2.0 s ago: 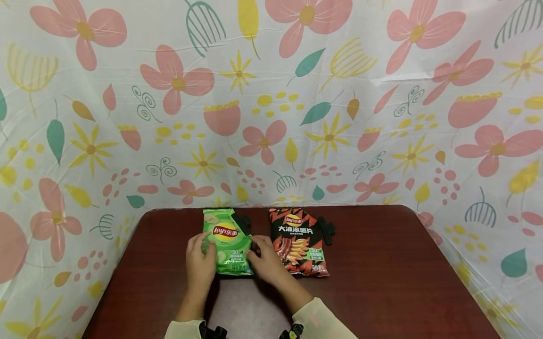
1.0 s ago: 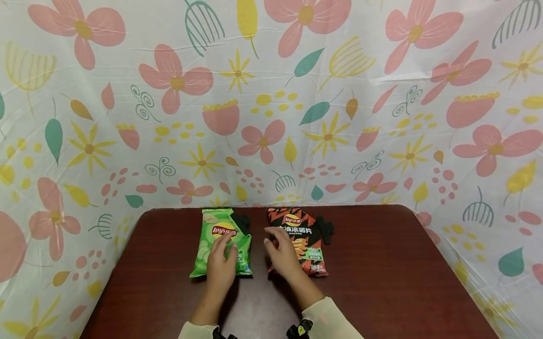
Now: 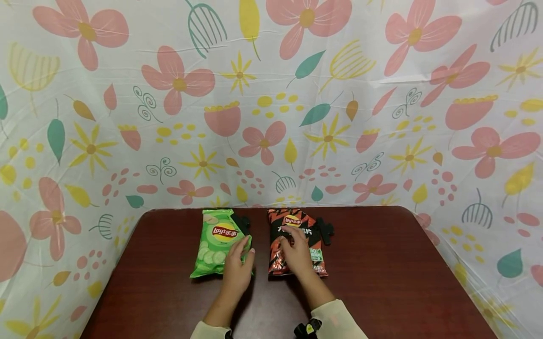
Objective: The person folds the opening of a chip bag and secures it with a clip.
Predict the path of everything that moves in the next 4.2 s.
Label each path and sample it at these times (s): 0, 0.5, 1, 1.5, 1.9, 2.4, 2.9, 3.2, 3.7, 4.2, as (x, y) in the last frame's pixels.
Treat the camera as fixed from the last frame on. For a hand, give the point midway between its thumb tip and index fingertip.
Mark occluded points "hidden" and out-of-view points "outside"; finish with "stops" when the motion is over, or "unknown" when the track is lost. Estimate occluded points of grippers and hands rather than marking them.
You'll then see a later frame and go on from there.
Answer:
left hand: (261, 241) (268, 245) (273, 249) (278, 253) (281, 256) (280, 255) (279, 253) (278, 252) (276, 250) (274, 247)
right hand: (290, 231) (301, 230) (313, 232) (318, 233) (320, 233) (324, 233) (325, 231) (324, 231) (325, 229) (320, 229)

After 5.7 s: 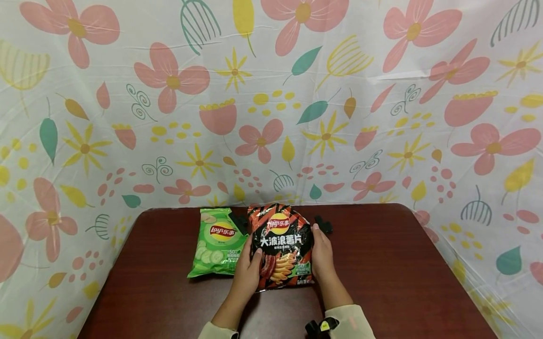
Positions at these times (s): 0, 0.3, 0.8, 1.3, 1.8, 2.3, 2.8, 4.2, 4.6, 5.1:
red and black chip bag: (283, 247) (281, 247) (281, 246) (280, 247) (279, 248) (277, 249) (276, 251) (272, 259) stops
left hand: (265, 239) (265, 239) (265, 239) (263, 235) (256, 225) (256, 213) (264, 205) (281, 219) stops
right hand: (319, 223) (318, 223) (315, 228) (314, 228) (313, 229) (311, 230) (310, 231) (304, 235) (305, 236) (312, 230)

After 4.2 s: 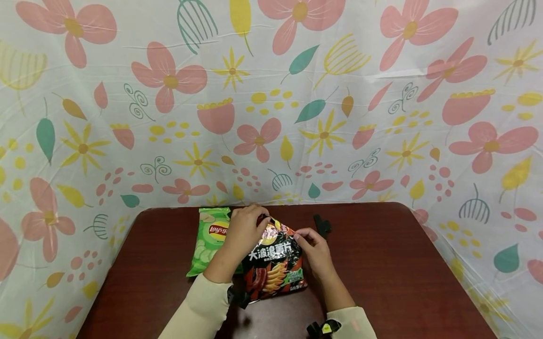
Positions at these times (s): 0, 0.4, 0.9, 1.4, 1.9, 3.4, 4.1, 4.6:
right hand: (303, 234) (303, 234) (311, 229) (322, 225) (333, 221) (336, 229) (337, 226) (332, 220)

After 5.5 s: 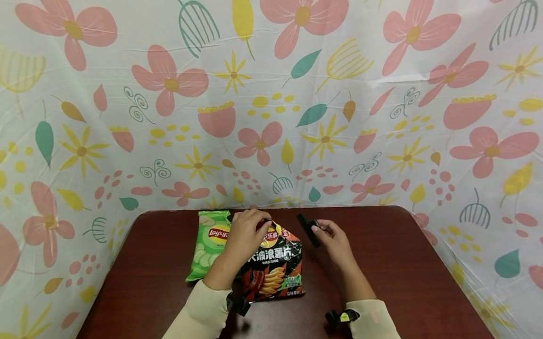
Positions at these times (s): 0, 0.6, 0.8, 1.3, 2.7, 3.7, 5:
black bag clip: (310, 230) (304, 231) (303, 232) (301, 233) (299, 234) stops
right hand: (324, 225) (318, 227) (317, 227) (314, 228) (312, 229) (310, 231) (310, 233)

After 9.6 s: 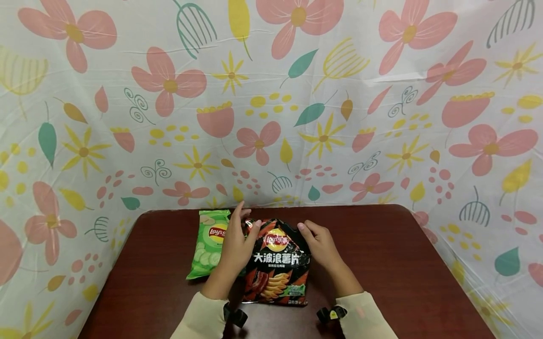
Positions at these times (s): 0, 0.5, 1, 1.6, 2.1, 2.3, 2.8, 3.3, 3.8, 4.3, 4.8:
red and black chip bag: (276, 263) (277, 261) (277, 260) (277, 259) (276, 256) (276, 255) (277, 253) (284, 248) (287, 245) stops
black bag clip: (294, 235) (296, 234) (298, 233) (297, 233) (294, 229) (295, 228) (293, 223) (297, 218) stops
left hand: (260, 210) (261, 221) (265, 228) (266, 230) (264, 229) (263, 228) (261, 227) (267, 227) (274, 235) (278, 242) (281, 246)
right hand: (312, 232) (314, 232) (314, 230) (313, 230) (309, 234) (304, 239) (300, 248) (307, 242) (310, 238) (312, 239) (312, 234)

